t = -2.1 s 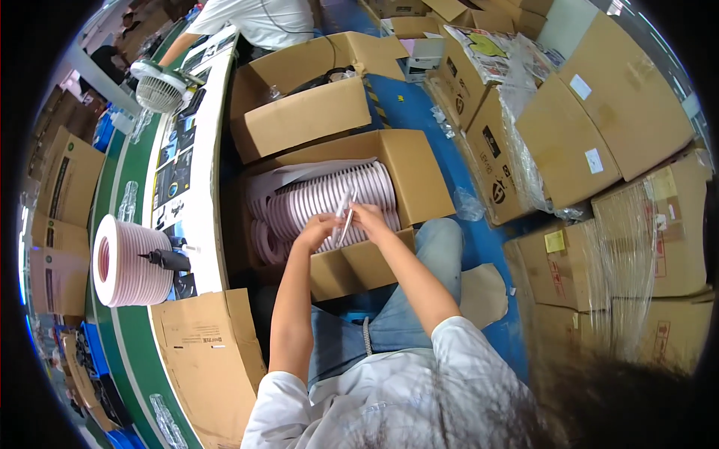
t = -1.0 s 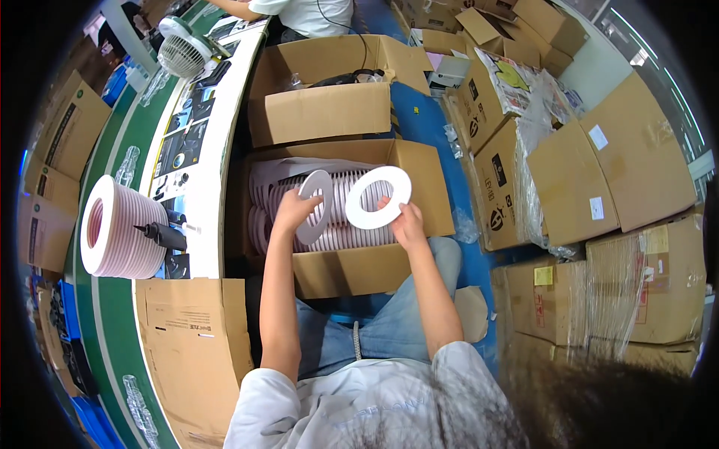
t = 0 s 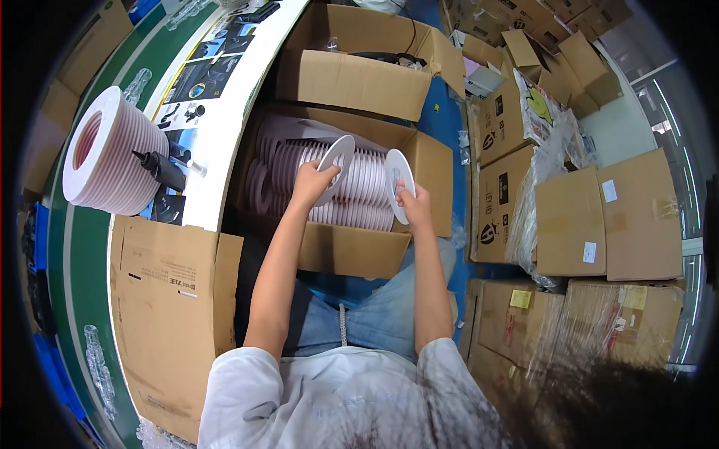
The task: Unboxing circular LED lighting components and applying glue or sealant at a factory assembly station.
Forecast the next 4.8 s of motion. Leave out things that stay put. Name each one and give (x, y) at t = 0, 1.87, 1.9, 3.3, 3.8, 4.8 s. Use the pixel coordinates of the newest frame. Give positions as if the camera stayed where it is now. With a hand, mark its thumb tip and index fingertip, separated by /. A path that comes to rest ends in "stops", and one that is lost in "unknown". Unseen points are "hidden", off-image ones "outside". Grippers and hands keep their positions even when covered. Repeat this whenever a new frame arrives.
white plastic ring: (334, 169) (352, 180) (345, 181) (327, 144) (355, 166) (342, 174)
white plastic ring: (400, 186) (409, 161) (373, 169) (367, 197) (367, 197) (374, 174)
left hand: (337, 169)/(333, 173) (348, 192)/(343, 191) (343, 195)/(337, 193) (333, 180)/(330, 176) (345, 193)/(343, 191) (304, 172)/(327, 167)
right hand: (402, 188)/(398, 182) (374, 186)/(376, 191) (373, 187)/(375, 192) (368, 178)/(360, 196) (368, 188)/(363, 199) (391, 190)/(376, 175)

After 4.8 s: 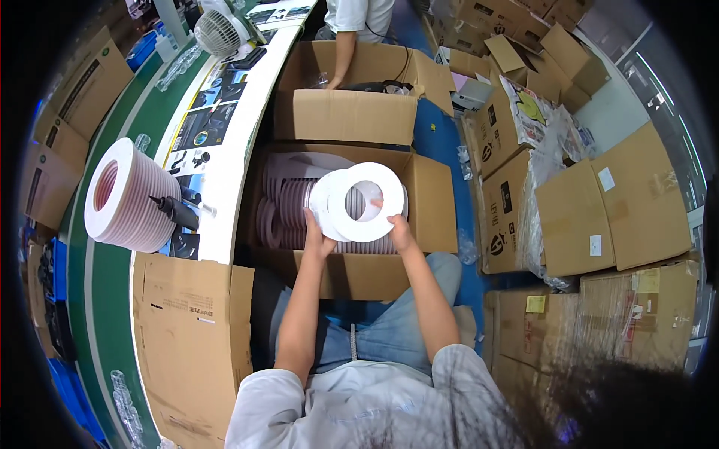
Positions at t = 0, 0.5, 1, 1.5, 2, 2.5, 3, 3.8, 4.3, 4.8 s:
white plastic ring: (339, 205) (353, 208) (310, 125) (105, 161) (112, 175) hidden hidden hidden hidden hidden
white plastic ring: (366, 202) (356, 205) (305, 130) (95, 168) (105, 178) (97, 190) stops
white plastic ring: hidden hidden hidden hidden hidden hidden hidden (320, 229) (359, 231) (334, 227)
white plastic ring: hidden hidden hidden hidden hidden hidden hidden (322, 232) (363, 231) (364, 221)
left hand: (303, 208)/(325, 201) (334, 203)/(345, 201) (270, 111)/(260, 95) (92, 176)/(84, 178) (100, 196)/(94, 193) (246, 48)/(239, 43) (250, 230)/(246, 226) (326, 232)/(317, 225) (366, 229)/(366, 231) (333, 213)/(342, 220)
right hand: (386, 215)/(371, 203) (386, 210)/(387, 194) (347, 160)/(351, 142) (340, 208)/(332, 206) (363, 209)/(355, 208) (358, 208)/(353, 211) (366, 215)/(365, 207) (352, 230)/(345, 236) (367, 216)/(361, 224) (378, 215)/(363, 216)

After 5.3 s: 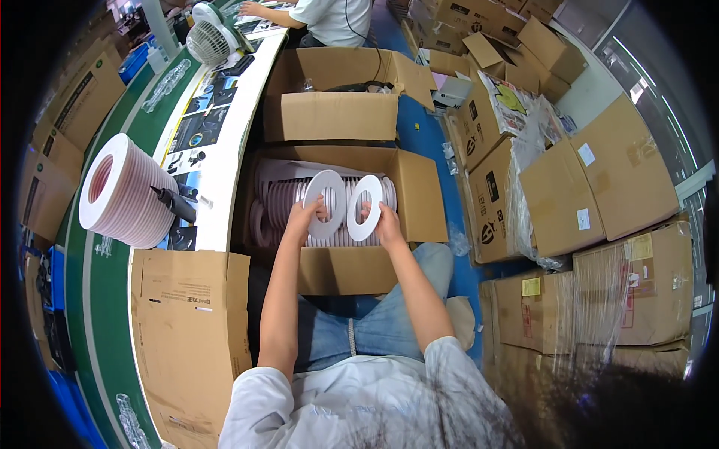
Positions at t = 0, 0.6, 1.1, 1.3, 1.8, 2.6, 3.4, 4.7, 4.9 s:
white plastic ring: (325, 204) (315, 190) (331, 182) (326, 187) (333, 204) (319, 160) (333, 177) (344, 196) (346, 201)
white plastic ring: (364, 208) (373, 202) (418, 139) (378, 167) (391, 176) (353, 206) (347, 202) (360, 197) (349, 200)
left hand: (317, 203)/(321, 197) (324, 202)/(320, 202) (325, 193)/(320, 196) (326, 201)/(318, 203) (333, 210)/(328, 211) (326, 193)/(323, 184) (330, 205)/(326, 204) (317, 189)/(338, 191) (321, 196)/(331, 197)
right hand: (381, 203)/(367, 203) (396, 202)/(378, 199) (388, 170)/(389, 168) (364, 192)/(366, 188) (360, 206)/(361, 200) (352, 220)/(355, 221) (345, 218)/(342, 217) (381, 200)/(382, 188) (368, 204)/(387, 189)

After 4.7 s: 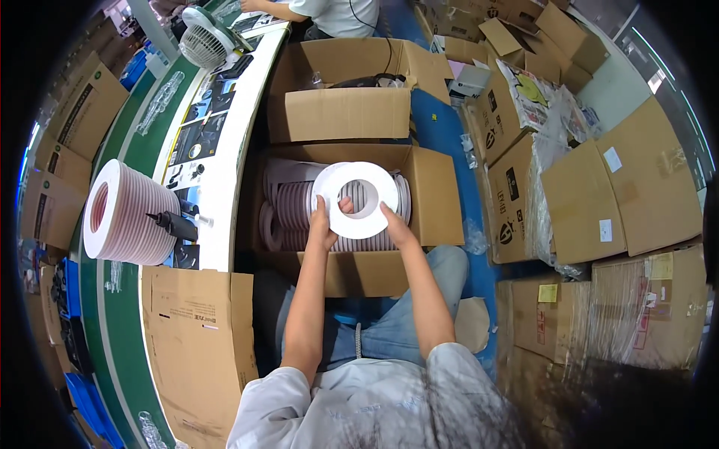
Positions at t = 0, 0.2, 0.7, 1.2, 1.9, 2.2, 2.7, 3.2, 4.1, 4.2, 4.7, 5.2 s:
white plastic ring: (346, 201) (348, 206) (347, 189) (123, 144) hidden hidden hidden hidden hidden hidden hidden hidden
white plastic ring: (363, 200) (351, 204) (346, 188) (116, 148) (94, 210) stops
white plastic ring: hidden hidden hidden hidden hidden hidden hidden hidden (358, 214) (352, 214) (321, 207) (330, 200)
white plastic ring: hidden hidden hidden hidden hidden hidden hidden hidden (367, 215) (374, 214) (372, 209) (383, 211)
left hand: (317, 195)/(339, 195) (321, 203)/(332, 202) (324, 189)/(301, 170) (95, 142)/(92, 129) (96, 133)/(82, 112) (320, 129)/(320, 127) (281, 234)/(275, 224) (283, 222)/(276, 215) (357, 230)/(360, 222) (345, 222)/(351, 218) (328, 212)/(329, 209) (333, 201)/(335, 196)
right hand: (385, 204)/(386, 190) (372, 208)/(392, 190) (360, 193)/(369, 181) (311, 199)/(301, 196) (352, 208)/(346, 208) (357, 203)/(348, 209) (375, 217)/(387, 206) (369, 230)/(368, 223) (367, 212)/(362, 211) (375, 211)/(369, 210) (392, 205)/(378, 203) (409, 209)/(392, 205)

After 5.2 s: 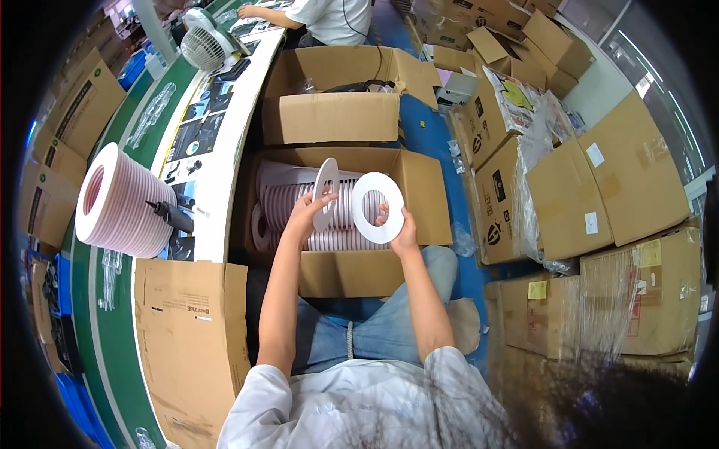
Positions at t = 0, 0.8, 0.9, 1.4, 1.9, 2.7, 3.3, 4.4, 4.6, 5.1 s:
white plastic ring: (326, 194) (322, 189) (330, 188) (341, 197) (331, 212) (331, 220) (335, 175) (316, 200) (337, 195) (353, 175)
white plastic ring: (377, 208) (412, 154) (410, 152) (371, 180) (345, 205) (391, 180) (351, 211) (363, 192) (358, 191) (353, 174)
left hand: (329, 195)/(331, 191) (329, 202)/(323, 201) (333, 200)/(326, 196) (336, 211)/(330, 210) (324, 217)/(318, 216) (329, 224)/(319, 220) (327, 202)/(325, 194) (312, 195)/(316, 202) (313, 191)/(329, 190) (335, 170)/(316, 156)
right hand: (403, 205)/(386, 202) (400, 178)/(408, 169) (389, 182)/(395, 172) (374, 202)/(378, 197) (351, 213)/(354, 210) (353, 224)/(355, 219) (350, 228)/(349, 229) (381, 202)/(366, 196) (375, 202)/(370, 188) (369, 178)/(383, 167)

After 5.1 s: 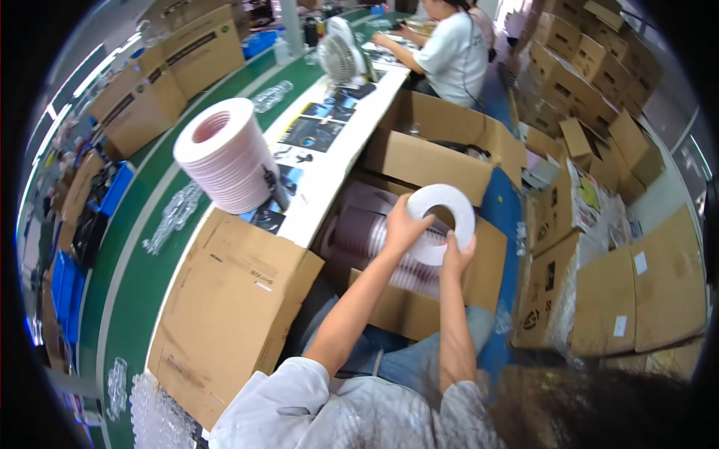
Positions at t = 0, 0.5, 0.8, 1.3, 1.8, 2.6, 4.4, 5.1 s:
white plastic ring: (440, 224) (261, 69) (210, 111) (208, 122) hidden hidden hidden hidden
white plastic ring: (440, 223) (260, 68) (210, 108) (209, 120) (197, 122) stops
white plastic ring: hidden hidden hidden hidden hidden (328, 229) (422, 272) (456, 277)
white foam sheet: (373, 199) (373, 199) (373, 199) (373, 199) (373, 199) (373, 199) (369, 204) (436, 211)
left hand: (430, 214)/(417, 196) (228, 63)/(222, 61) (192, 117)/(188, 117) (194, 134)/(188, 132) (289, 70)/(297, 58) (335, 242)/(333, 232) (342, 199)/(335, 186) (414, 211)/(420, 211)
right hand: (451, 232)/(465, 227) (406, 223)/(399, 218) (413, 250)/(408, 248) (416, 252)/(410, 249) (422, 242)/(416, 244) (447, 253)/(444, 249) (419, 271)/(413, 271) (456, 274)/(452, 273)

